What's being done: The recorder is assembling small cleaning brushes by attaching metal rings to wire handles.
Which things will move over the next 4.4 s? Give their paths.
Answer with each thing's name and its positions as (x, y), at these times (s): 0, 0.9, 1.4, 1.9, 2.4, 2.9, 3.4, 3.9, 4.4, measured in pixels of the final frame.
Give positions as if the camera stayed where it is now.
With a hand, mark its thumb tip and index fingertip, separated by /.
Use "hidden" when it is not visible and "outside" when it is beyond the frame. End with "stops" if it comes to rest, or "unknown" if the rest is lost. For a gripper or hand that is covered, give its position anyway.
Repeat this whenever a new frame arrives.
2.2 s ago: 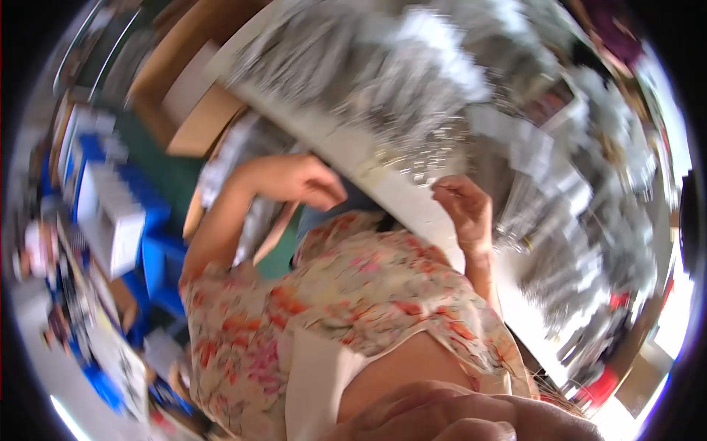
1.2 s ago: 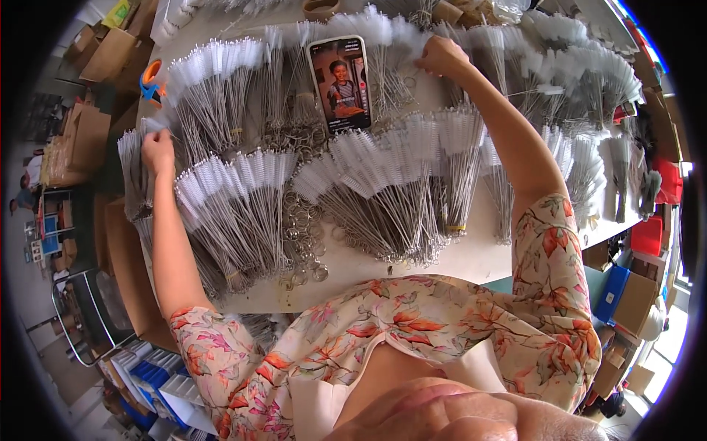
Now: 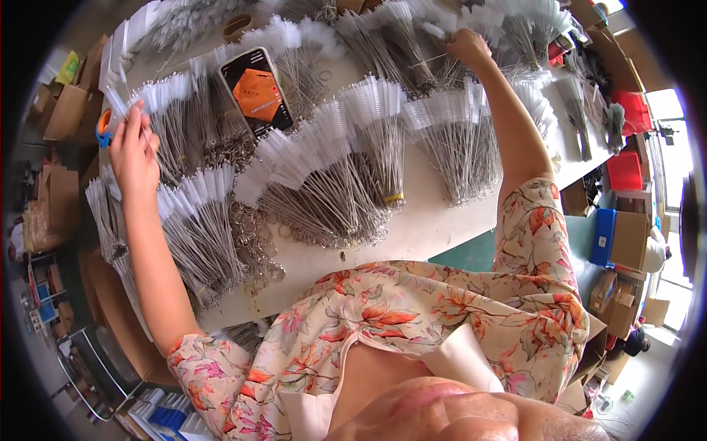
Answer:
bunch of white-bristled wire brushes: (124, 110) (140, 281) (169, 269) (270, 181) (410, 242) (378, 284) (449, 226) (341, 269) (365, 262)
metal ring: hidden hidden hidden hidden hidden hidden (283, 231) (290, 278) (293, 304)
left hand: (131, 110)/(139, 105) (156, 290)/(165, 273) (190, 269)/(204, 256) (278, 208)/(267, 198) (373, 262)/(374, 257) (354, 289)/(347, 279) (287, 231)/(284, 222) (283, 262)/(283, 255) (292, 295)/(291, 281)
right hand: (448, 46)/(451, 43) (389, 35)/(394, 29) outside (330, 191)/(292, 172) (397, 207)/(389, 214) (360, 282)/(365, 283) (382, 238)/(385, 233) (309, 274)/(306, 268) (323, 302)/(312, 301)

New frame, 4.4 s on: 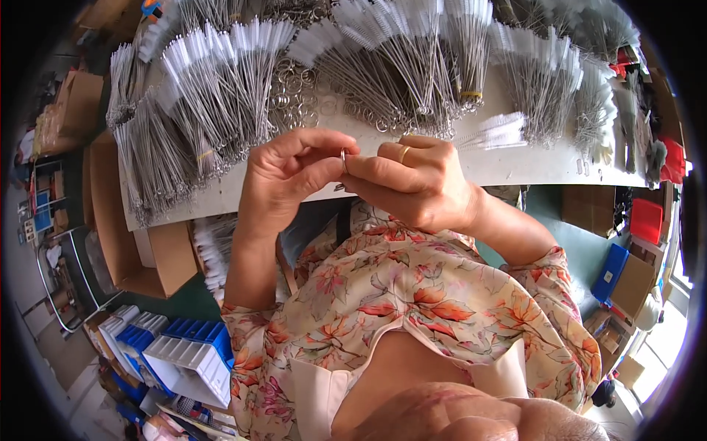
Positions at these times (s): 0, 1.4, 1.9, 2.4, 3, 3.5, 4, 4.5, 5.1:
bunch of white-bristled wire brushes: (447, 146) (383, 160) stops
metal ring: (344, 161) (306, 170) stops
bunch of white-bristled wire brushes: hidden hidden hidden (185, 55) (130, 132) (124, 161) (121, 159) (116, 135) (220, 86)
left hand: (337, 161)/(343, 141) (248, 70)/(228, 82) (234, 72)/(226, 84) (197, 52)/(203, 49) (146, 141)/(155, 140) (138, 170)/(138, 176) (129, 177)/(129, 181) (121, 153)/(121, 142) (257, 112)/(272, 88)
right hand: (374, 189)/(363, 178) (326, 175)/(321, 172) (356, 63)/(353, 60) (351, 56)/(358, 51) outside (531, 65)/(531, 63) (538, 57)/(538, 57) (587, 91)/(594, 104) (581, 34)/(561, 16)

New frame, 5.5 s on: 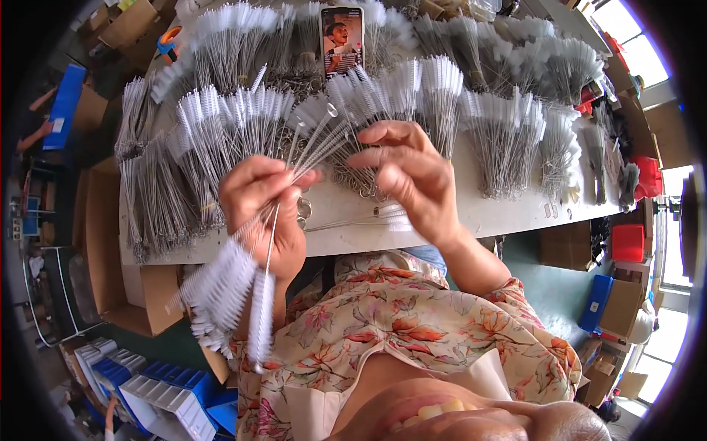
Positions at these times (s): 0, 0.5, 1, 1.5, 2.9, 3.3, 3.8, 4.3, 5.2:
bunch of white-bristled wire brushes: (365, 222) (365, 222) (365, 222) (365, 222) (341, 233) (358, 240) (354, 241) (318, 246) (282, 253)
metal ring: (300, 224) (298, 225) (295, 226) (293, 226) (332, 224) (339, 213) (332, 211) (317, 222) (254, 231)
bunch of white-bristled wire brushes: (256, 226) (395, 159) (409, 252) (517, 223) (360, 259) (374, 249) (365, 245) (362, 235) (317, 256)
left hand: (303, 186)/(297, 173) (364, 218)/(331, 156) (397, 264)/(387, 245) (302, 225)/(289, 216) (330, 230)/(333, 204) (327, 217)/(330, 192) (324, 207)/(332, 185) (303, 207)/(313, 209) (253, 218)/(261, 218)
right hand: (374, 183)/(354, 165) (407, 164)/(394, 171) (397, 243)/(393, 251) (469, 212)/(470, 212) (355, 245)/(351, 251) (349, 207)/(345, 209) (344, 218)/(343, 214) (337, 222)/(334, 219) (275, 225)/(273, 223)

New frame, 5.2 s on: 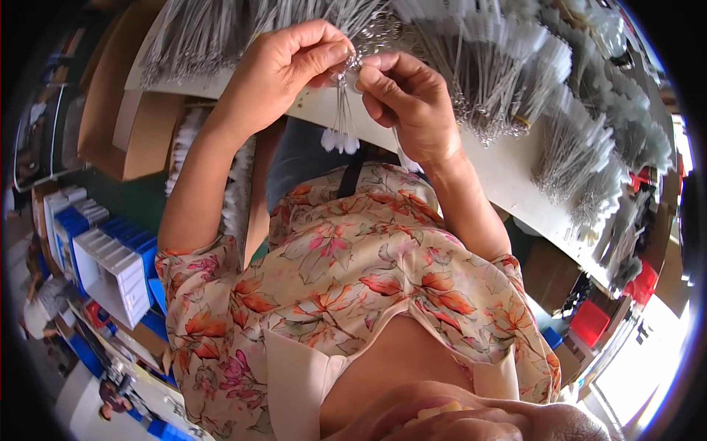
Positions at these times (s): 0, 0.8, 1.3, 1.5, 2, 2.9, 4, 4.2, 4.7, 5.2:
bunch of white-bristled wire brushes: (341, 114) (239, 162) (264, 165) (273, 167) (297, 165) (283, 187) (226, 181) (208, 175) hidden hidden
metal ring: (348, 57) (243, 105) (260, 108) (278, 111) (305, 107) (299, 113) hidden hidden hidden hidden
left hand: (344, 50)/(349, 59) (240, 99)/(250, 102) (261, 103)/(268, 102) (256, 105)/(276, 100) (280, 183)/(282, 171) (244, 184)/(243, 176) (242, 176)/(244, 163) (218, 173)/(222, 159) (223, 191)/(205, 202) (221, 218)/(215, 221)
right hand: (367, 72)/(360, 72) (272, 113)/(275, 107) (251, 125)/(251, 125) (270, 122)/(261, 127) (310, 91)/(292, 109) (308, 91)/(288, 107) (225, 158)/(215, 168) (270, 153)/(261, 157) (295, 151)/(288, 157) (287, 155)/(287, 165)

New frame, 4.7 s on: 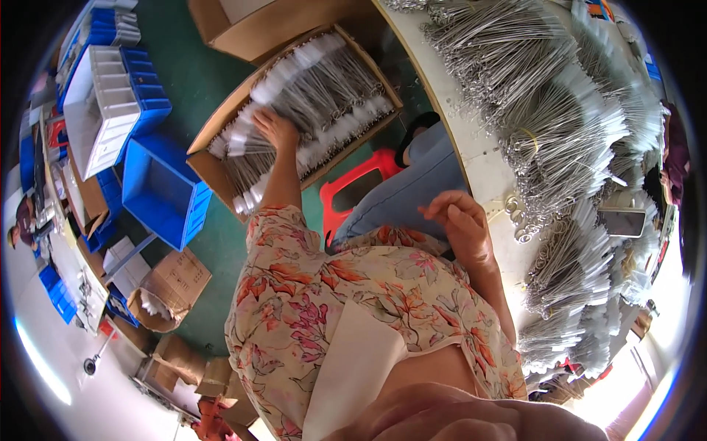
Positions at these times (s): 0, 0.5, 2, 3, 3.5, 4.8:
left hand: (279, 113)/(254, 110) (260, 140)/(251, 137) outside outside unknown
right hand: (451, 209)/(436, 203) (449, 213)/(432, 209) (574, 342)/(574, 329) (619, 207)/(614, 212) (649, 243)/(646, 238) (603, 305)/(600, 304)

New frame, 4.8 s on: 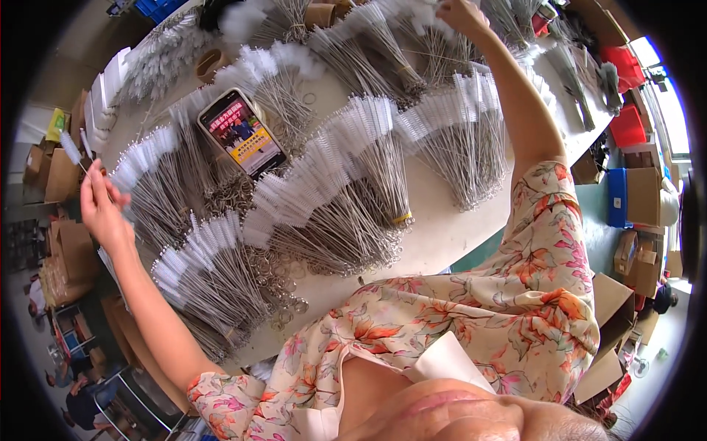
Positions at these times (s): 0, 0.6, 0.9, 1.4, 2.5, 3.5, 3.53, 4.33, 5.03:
bunch of white-bristled wire brushes: (86, 165) (159, 260) (227, 292) (288, 300) (345, 210) (362, 208) (362, 208) (363, 211) (415, 261)
left hand: (95, 173)/(102, 161) (191, 268)/(196, 246) (232, 262)/(222, 257) (301, 340)/(218, 316) (282, 237)/(278, 230) (268, 218)/(258, 206) (273, 224)/(264, 212) (302, 271)/(292, 253) (316, 274)/(307, 274)
right hand: (443, 9)/(445, 13) (332, 5)/(310, 13) (254, 262)/(231, 240) (298, 296)/(294, 297) (316, 249)/(306, 248) (319, 225)/(306, 225) (319, 225)/(305, 225) (317, 231)/(305, 230) (377, 276)/(377, 271)

